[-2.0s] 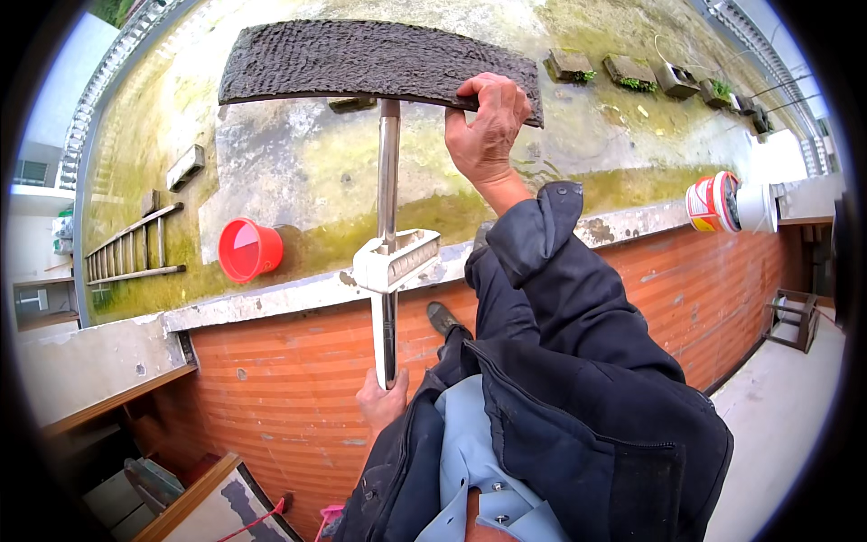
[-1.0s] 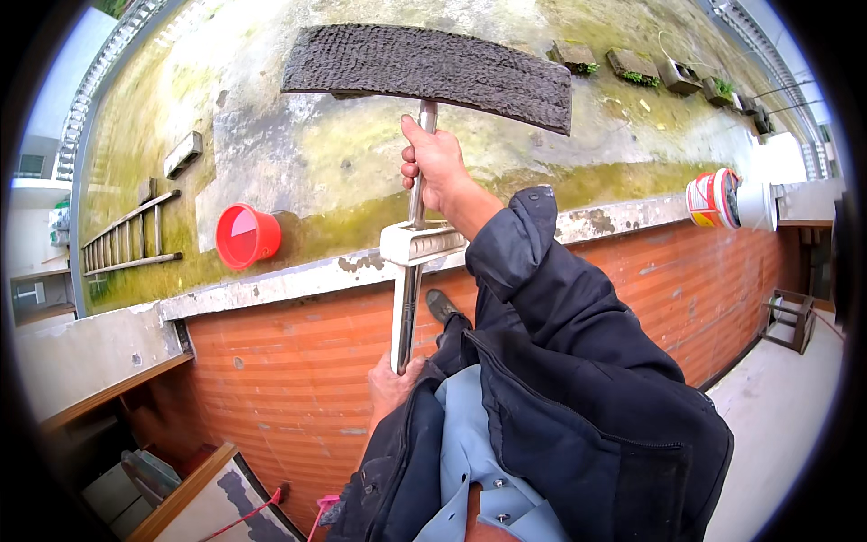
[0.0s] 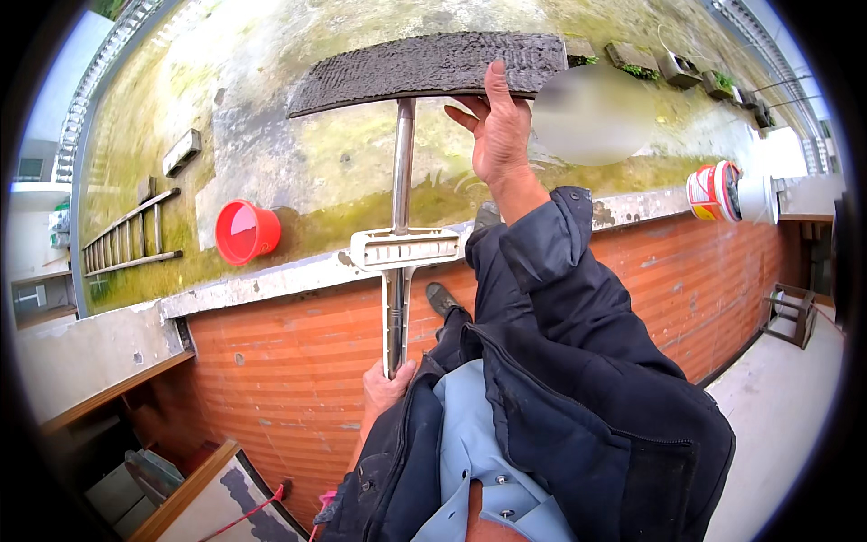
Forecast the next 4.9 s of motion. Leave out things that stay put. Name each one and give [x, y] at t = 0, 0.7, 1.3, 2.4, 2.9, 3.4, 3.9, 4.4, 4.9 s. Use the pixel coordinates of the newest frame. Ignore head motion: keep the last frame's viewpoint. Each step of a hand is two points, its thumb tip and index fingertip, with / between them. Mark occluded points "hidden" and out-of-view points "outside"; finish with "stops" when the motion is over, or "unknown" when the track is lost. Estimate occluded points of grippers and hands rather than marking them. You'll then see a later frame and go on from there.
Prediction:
left hand: [413, 361]/[401, 373] [414, 372]/[403, 376] [411, 373]/[400, 375] [408, 363]/[397, 368] [396, 352]/[380, 361] [405, 361]/[392, 368] [407, 358]/[399, 365] [392, 369]/[406, 375] [377, 367]/[408, 380]
right hand: [499, 65]/[478, 68] [519, 21]/[492, 27] outside/[447, 17] [390, 133]/[387, 160] [371, 160]/[380, 171] [386, 175]/[386, 170] [382, 165]/[388, 172] [394, 161]/[387, 162] [426, 174]/[396, 166]

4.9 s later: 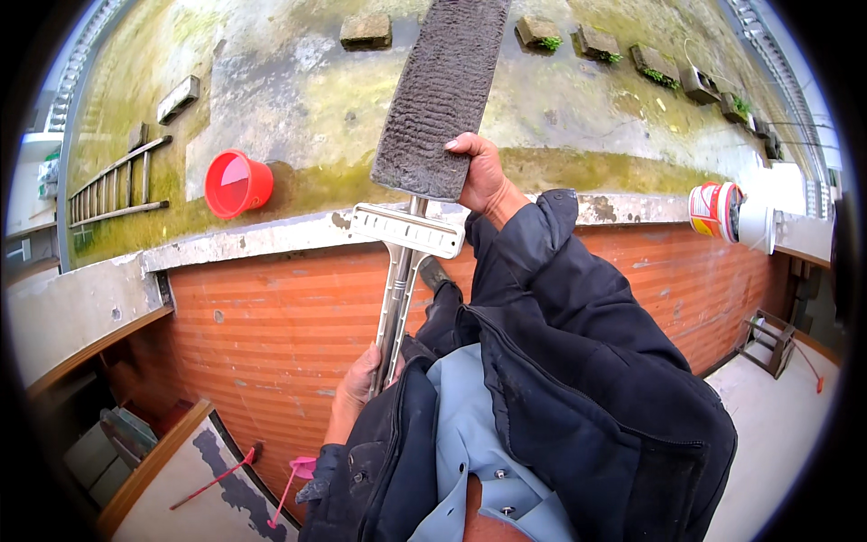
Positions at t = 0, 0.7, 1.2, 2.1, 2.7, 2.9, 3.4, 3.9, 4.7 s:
flat mop with gray pad and white wringer: [408, 232] [418, 234] [426, 211] [440, 213] [421, 265] [420, 266] [417, 252] [411, 260] [418, 244]
left hand: [371, 343]/[401, 359] [382, 337]/[405, 361] [376, 328]/[414, 353] [395, 335]/[410, 367] [401, 334]/[417, 357] [407, 333]/[422, 355] [405, 321]/[423, 346] [398, 322]/[428, 355] [402, 313]/[430, 346]
right hand: [452, 144]/[418, 132] [458, 143]/[426, 136] [465, 127]/[435, 119] [481, 130]/[448, 115] [450, 176]/[414, 157] [442, 180]/[409, 164] [435, 167]/[406, 157] [443, 164]/[408, 150] [439, 156]/[415, 150]

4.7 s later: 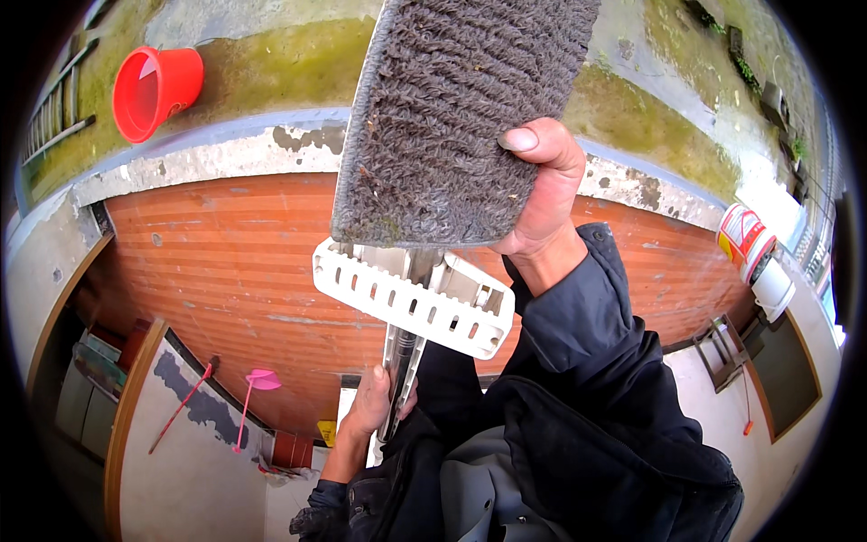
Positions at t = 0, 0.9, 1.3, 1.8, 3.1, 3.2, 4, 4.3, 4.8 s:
flat mop with gray pad and white wringer: [413, 299] [440, 223] [441, 199] [429, 196] [425, 198] [428, 195] [421, 169] [421, 169] [371, 234]
left hand: [373, 364]/[408, 392] [413, 360]/[379, 347] [379, 362]/[341, 342] [364, 376]/[322, 351] [328, 409]/[287, 385] [326, 410]/[285, 386] [312, 389]/[279, 368] [334, 362]/[301, 338] [347, 339]/[329, 341]
right hand: [521, 134]/[454, 91] [504, 79]/[467, 70] [521, 69]/[480, 59] [559, 69]/[497, 36] [561, 66]/[512, 40] [562, 67]/[515, 40] [525, 46]/[492, 37] [512, 48]/[479, 41] [429, 84]/[405, 71]

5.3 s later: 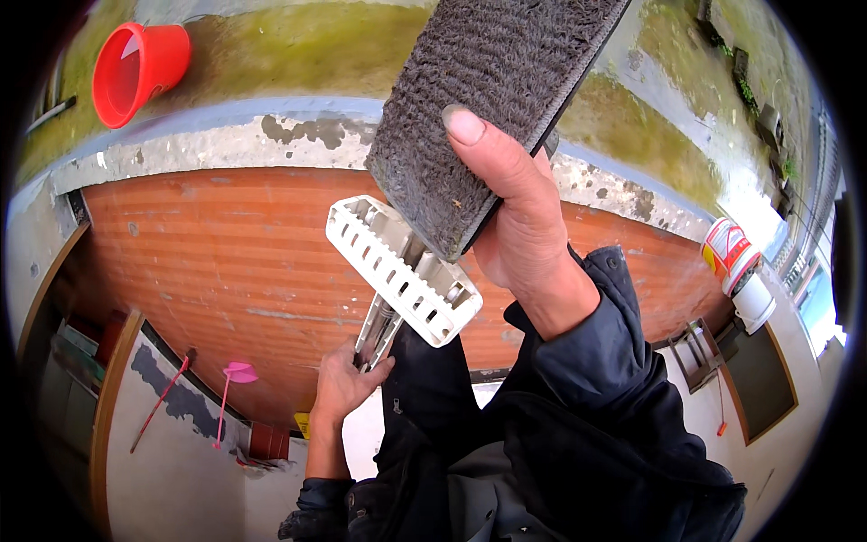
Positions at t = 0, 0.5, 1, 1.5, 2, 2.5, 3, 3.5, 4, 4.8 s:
flat mop with gray pad and white wringer: [402, 274] [410, 290] [413, 297] [423, 323] [436, 314] [427, 317] [406, 294] [404, 303] [401, 302] [497, 275]
left hand: [389, 363]/[364, 363] [419, 367]/[391, 377] [408, 344]/[395, 357] [415, 390]/[426, 359] [432, 350]/[409, 340] [400, 382]/[428, 375] [436, 352]/[418, 350] [437, 383]/[430, 377] [442, 365]/[431, 359] [487, 385]/[446, 340]
right hand: [468, 118]/[434, 106] [448, 149]/[412, 130] [442, 166]/[415, 161] [471, 178]/[436, 176] [467, 189]/[428, 186] [514, 213]/[426, 175] [482, 182]/[437, 176] [516, 193]/[447, 169] [527, 189]/[448, 138] [609, 89]/[568, 39]

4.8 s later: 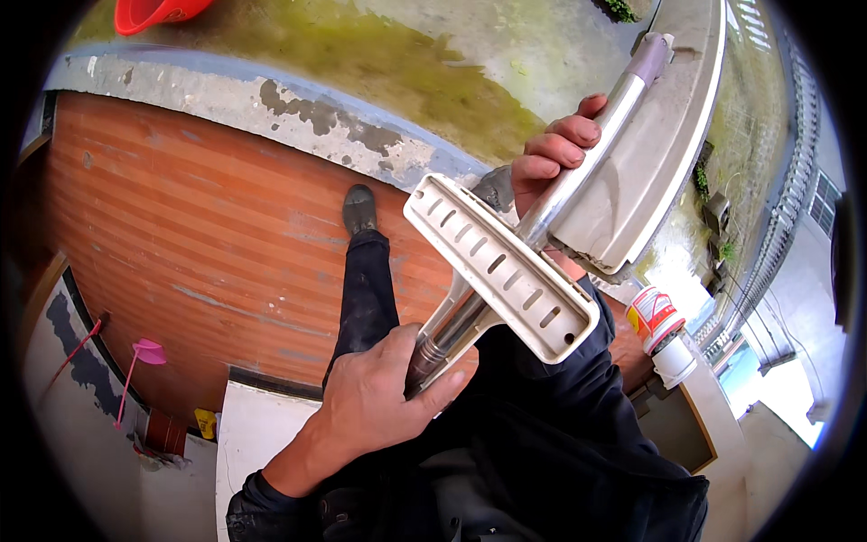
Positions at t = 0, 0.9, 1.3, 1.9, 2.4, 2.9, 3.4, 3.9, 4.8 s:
flat mop with gray pad and white wringer: [499, 268] [599, 328] [665, 418] outside [700, 492] [681, 486] outside outside outside
left hand: [459, 382]/[420, 335] [494, 541]/[450, 510] outside outside outside outside outside outside outside
right hand: [617, 142]/[603, 99] [701, 159]/[677, 91] [822, 188]/[796, 100] unknown

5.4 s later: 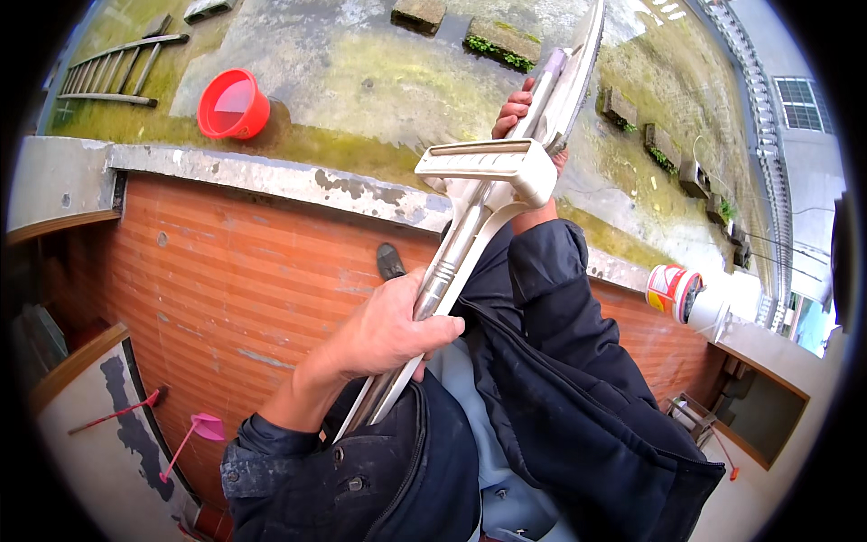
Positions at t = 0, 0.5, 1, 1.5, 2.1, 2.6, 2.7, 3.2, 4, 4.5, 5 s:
flat mop with gray pad and white wringer: [490, 173] [496, 170] [468, 163] [461, 163] [485, 165] [506, 174] [504, 173] [497, 176] [434, 249] [430, 262] [438, 255]
left hand: [464, 322]/[444, 314] [470, 319]/[449, 313] [453, 317]/[437, 308] [448, 310]/[432, 300] [463, 303]/[447, 297] [478, 294]/[475, 298] [475, 295]/[473, 301] [476, 296]/[463, 308] [407, 335]/[398, 323] [411, 336]/[417, 313] [418, 318]/[402, 292]
right hand: [573, 123]/[536, 82] [571, 129]/[531, 83] [541, 106]/[501, 86] [537, 103]/[499, 90] [553, 114]/[513, 97] [584, 126]/[546, 90] [583, 123]/[547, 88] [579, 116]/[536, 90] [582, 138]/[505, 90] [578, 140]/[499, 101] [568, 126]/[528, 119]

